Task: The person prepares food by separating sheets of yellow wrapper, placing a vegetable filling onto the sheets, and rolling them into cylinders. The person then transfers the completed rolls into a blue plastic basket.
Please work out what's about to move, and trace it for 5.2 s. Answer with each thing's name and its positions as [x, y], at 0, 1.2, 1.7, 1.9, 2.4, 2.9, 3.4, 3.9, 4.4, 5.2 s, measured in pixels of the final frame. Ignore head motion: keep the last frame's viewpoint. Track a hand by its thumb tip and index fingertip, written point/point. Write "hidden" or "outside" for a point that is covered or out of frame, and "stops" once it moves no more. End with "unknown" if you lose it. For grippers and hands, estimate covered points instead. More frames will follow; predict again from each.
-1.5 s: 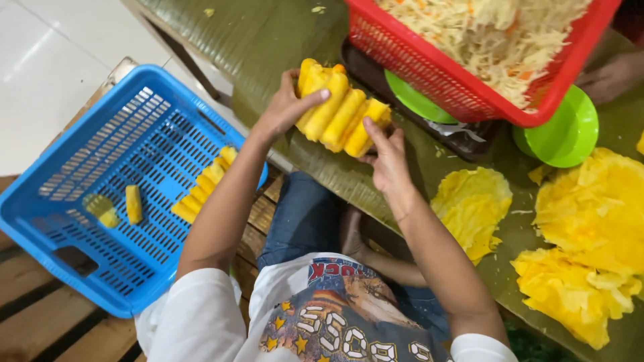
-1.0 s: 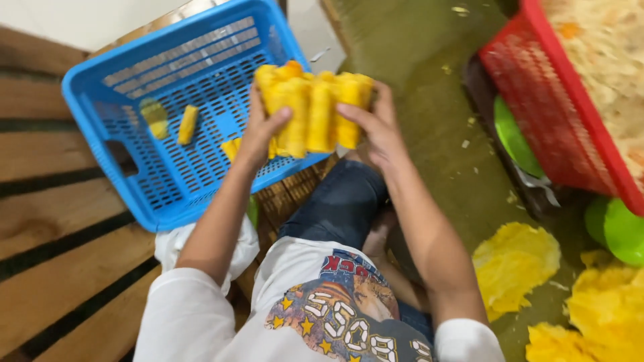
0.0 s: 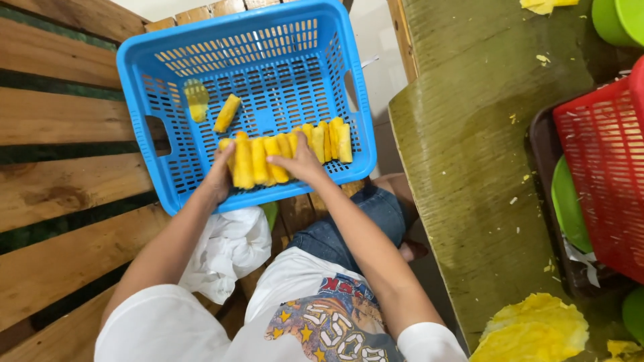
single yellow spring roll: [227, 113] [227, 113] [227, 113] [227, 113] [227, 113] [227, 113] [227, 113] [227, 113] [227, 113] [213, 156]
left hand: [236, 137]/[240, 136] [242, 173]/[229, 149] [220, 163]/[203, 149] [225, 169]/[207, 157] [216, 167]/[198, 162] [228, 168]/[214, 159] [205, 169]/[194, 155] [289, 166]/[287, 143] [291, 150]/[285, 131] [243, 154]/[230, 142]
right hand: [265, 157]/[295, 131] [307, 162]/[314, 148] [314, 160]/[322, 147] [313, 159]/[321, 147] [315, 158]/[322, 146] [320, 153]/[329, 140] [339, 144]/[348, 137] [335, 157]/[338, 136] [331, 159]/[338, 138] [339, 167]/[339, 161]

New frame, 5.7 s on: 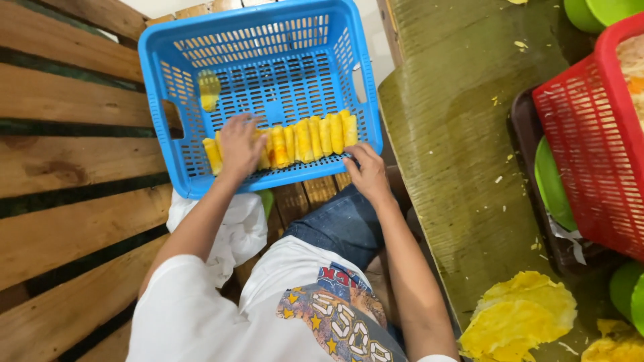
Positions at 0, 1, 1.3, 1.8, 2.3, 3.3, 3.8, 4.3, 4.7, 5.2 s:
left hand: [265, 136]/[258, 119] [295, 132]/[294, 117] [311, 134]/[305, 126] [324, 137]/[314, 122] [299, 135]/[302, 124] [319, 161]/[313, 114] [277, 141]/[258, 117] [257, 145]/[247, 132] [232, 146]/[230, 133] [255, 132]/[253, 118]
right hand: [343, 158]/[342, 149] [321, 137]/[328, 135] [344, 138]/[351, 132] [342, 139]/[349, 131] stops

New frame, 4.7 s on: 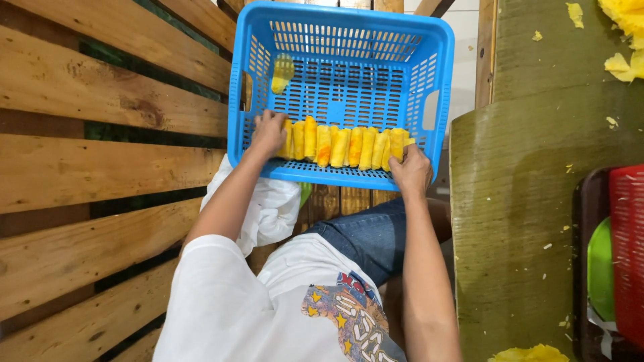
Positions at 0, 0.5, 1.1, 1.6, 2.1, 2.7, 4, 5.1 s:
bunch of yellow spring rolls: [331, 146] [332, 146] [332, 146] [334, 144] [336, 139] [341, 137] [427, 191] [427, 191]
yellow wrapper sheet: [529, 355] [529, 355] [529, 355] [529, 355] [529, 355] [529, 355] [529, 355] outside
left hand: [286, 131]/[287, 119] [313, 125]/[315, 111] [318, 134]/[313, 124] [316, 159]/[322, 147] [314, 159]/[314, 145] [313, 158]/[314, 143] [359, 148]/[367, 104] [539, 360]/outside
right hand: [395, 159]/[405, 153] [395, 159]/[404, 154] [396, 159]/[404, 154] [396, 157]/[404, 151] [326, 150]/[336, 138] [329, 152]/[322, 144] [398, 225]/[408, 209] outside

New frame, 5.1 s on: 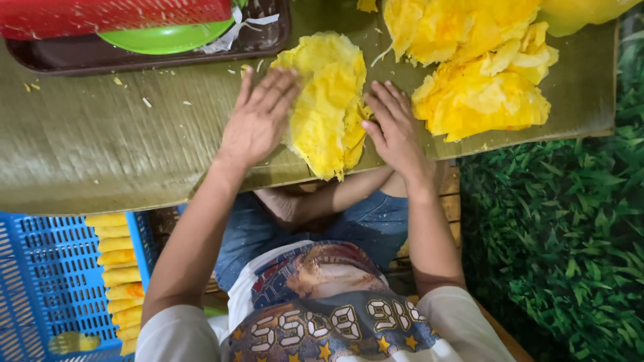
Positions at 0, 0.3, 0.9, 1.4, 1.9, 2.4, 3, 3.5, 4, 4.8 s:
yellow wrapper sheet: [324, 103] [326, 104] [315, 101] [314, 116] [314, 116] [314, 116] [313, 102] [317, 100] [315, 98] [317, 94]
pinch of shredded vegetable filling: hidden hidden hidden outside outside outside [316, 127] [323, 135] [315, 135] hidden
left hand: [287, 114]/[300, 82] [311, 138]/[306, 100] [308, 144]/[299, 111] [308, 146]/[298, 116] [310, 148]/[300, 119] [303, 155]/[295, 140] [311, 157]/[297, 126] [324, 151]/[316, 123] [316, 183]/[307, 114] [328, 150]/[322, 120]
right hand: [362, 118]/[364, 92] [362, 108]/[359, 85] outside outside outside outside [328, 134]/[322, 125] [333, 139]/[326, 128] [317, 142]/[313, 113] [327, 167]/[322, 130]

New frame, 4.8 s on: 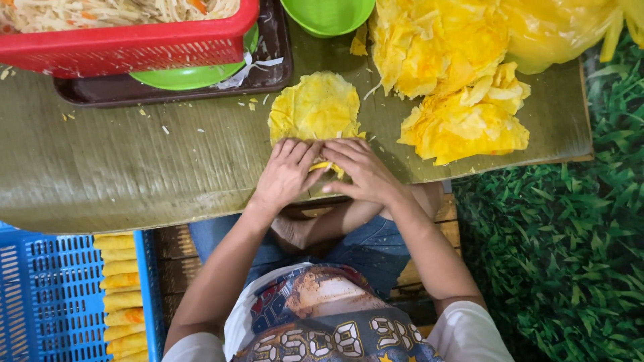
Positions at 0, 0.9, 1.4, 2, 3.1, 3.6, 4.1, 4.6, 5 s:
yellow wrapper sheet: [316, 121] [316, 116] [317, 110] [315, 115] [329, 111] [322, 112] [322, 111] [320, 115] [321, 118]
left hand: [326, 171]/[321, 144] [313, 147]/[313, 144] [318, 152]/[319, 147] [288, 161]/[281, 150] [314, 141]/[327, 131] [313, 143]/[321, 122] [322, 142]/[321, 124] [321, 135]/[323, 131] [334, 150]/[331, 128]
right hand: [325, 185]/[320, 153] [319, 165]/[325, 146] [322, 153]/[326, 142] [331, 145]/[306, 137] [353, 142]/[345, 132] [340, 135]/[333, 118] [324, 145]/[326, 128] [327, 137]/[327, 130] [319, 64]/[323, 20]

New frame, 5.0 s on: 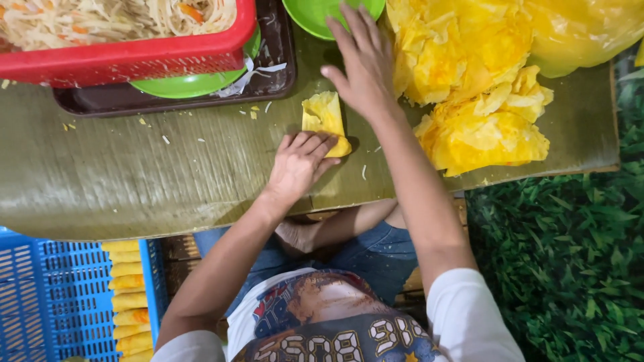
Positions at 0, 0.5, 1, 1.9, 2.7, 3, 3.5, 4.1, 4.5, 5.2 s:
yellow wrapper sheet: [324, 127] [327, 146] [329, 156] [328, 155] [330, 148] [332, 149] [338, 147] [337, 141] [337, 164] [309, 165]
left hand: [338, 159]/[335, 137] [336, 178]/[334, 159] [339, 190]/[338, 171] [329, 186]/[330, 162] [327, 173]/[332, 164] [330, 167]/[333, 147] [331, 160]/[326, 140] [339, 140]/[333, 138] [333, 170]/[326, 159] [298, 150]/[305, 128]
right hand: [323, 68]/[328, 22] [322, 143]/[312, 90] [328, 144]/[315, 108] [337, 184]/[333, 178] [347, 166]/[335, 167] [341, 165]/[335, 152] [339, 159]/[340, 143] [344, 146]/[343, 141] [345, 166]/[345, 157] [297, 204]/[310, 149]

